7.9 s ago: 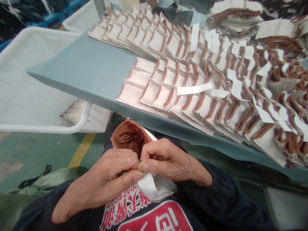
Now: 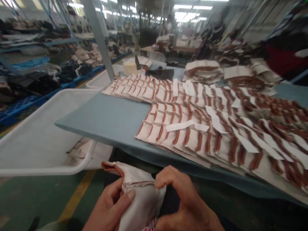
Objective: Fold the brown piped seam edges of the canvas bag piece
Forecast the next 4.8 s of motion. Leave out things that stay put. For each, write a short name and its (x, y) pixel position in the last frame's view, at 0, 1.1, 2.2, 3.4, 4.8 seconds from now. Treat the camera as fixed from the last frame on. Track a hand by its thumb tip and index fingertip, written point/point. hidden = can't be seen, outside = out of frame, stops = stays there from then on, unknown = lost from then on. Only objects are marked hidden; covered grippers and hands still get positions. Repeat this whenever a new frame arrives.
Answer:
white canvas bag piece with brown lining: (139, 192) (137, 192) (146, 177) (141, 189) (141, 188)
left hand: (136, 192)/(137, 189) (123, 188)/(126, 176) (131, 180)/(141, 174) (139, 199)/(139, 213) (147, 199)/(142, 210)
right hand: outside/(147, 196) (151, 189)/(149, 192) (161, 161)/(162, 170) (140, 207)/(150, 197) (146, 206)/(152, 200)

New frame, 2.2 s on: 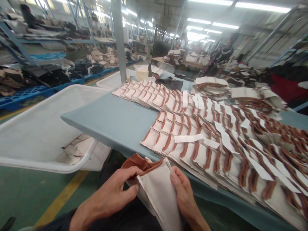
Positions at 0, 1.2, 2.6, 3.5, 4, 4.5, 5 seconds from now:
white canvas bag piece with brown lining: (153, 186) (149, 200) (148, 198) (145, 203) (145, 204) (150, 202) (149, 202)
left hand: (137, 187)/(147, 182) (147, 211)/(145, 228) (156, 213)/(148, 225) (153, 211)/(146, 224) (149, 211)/(146, 223) (155, 209)/(148, 219) (151, 205)/(150, 219)
right hand: (171, 171)/(169, 182) (150, 222)/(159, 212) (154, 221)/(159, 215) (156, 217)/(160, 216) (157, 212)/(159, 214) (156, 213)/(160, 212) (158, 210)/(158, 209)

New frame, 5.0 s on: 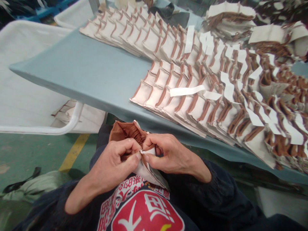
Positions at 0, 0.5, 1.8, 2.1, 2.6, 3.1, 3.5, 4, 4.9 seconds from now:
white canvas bag piece with brown lining: (138, 151) (137, 148) (135, 151) (136, 150) (135, 151) (131, 162) (129, 162) (132, 161) (121, 159)
left hand: (139, 153)/(139, 163) (138, 156)/(144, 164) (138, 161)/(144, 171) (141, 160)/(144, 170) (141, 162)/(139, 177) (132, 175)/(134, 189) (134, 178)/(134, 191) (136, 170)/(136, 185) (121, 154)/(111, 172)
right hand: (147, 156)/(147, 156) (149, 158)/(148, 162) (144, 160)/(145, 162) (149, 161)/(151, 165) (145, 158)/(153, 165) (144, 175)/(145, 179) (141, 177)/(142, 181) (146, 167)/(147, 174) (128, 149)/(126, 142)

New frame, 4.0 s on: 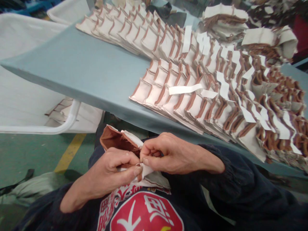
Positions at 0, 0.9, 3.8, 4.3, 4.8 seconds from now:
white canvas bag piece with brown lining: (134, 157) (123, 155) hidden (137, 142) (138, 144)
white paper strip: (185, 89) (185, 89) (201, 79) (169, 129) (159, 138)
left hand: (138, 165)/(138, 180) (122, 150)/(113, 168) unknown
right hand: (148, 163)/(149, 169) (130, 145)/(128, 138) (203, 73)/(193, 82) (169, 105)/(165, 116) (155, 123)/(155, 127)

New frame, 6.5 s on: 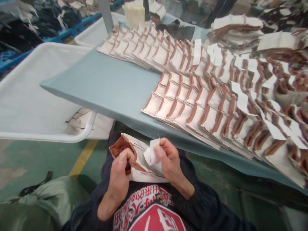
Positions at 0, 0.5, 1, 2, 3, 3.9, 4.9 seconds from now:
white canvas bag piece with brown lining: (137, 158) (133, 159) (140, 160) (136, 163) (140, 163) (136, 160) (139, 161)
white paper strip: (152, 153) (148, 162) (159, 170) (151, 164) (155, 164) (150, 166) (153, 163)
left hand: (125, 151)/(130, 169) (133, 164)/(132, 173) (141, 158)/(147, 165) (139, 157)/(146, 169) (147, 166)/(149, 169) (140, 164)/(147, 169) (147, 159)/(145, 165)
right hand: (155, 145)/(154, 151) (147, 159)/(150, 163) (159, 168)/(165, 178) (145, 163)/(152, 168) (147, 164)/(154, 166) (144, 162)/(153, 165) (145, 163)/(150, 167)

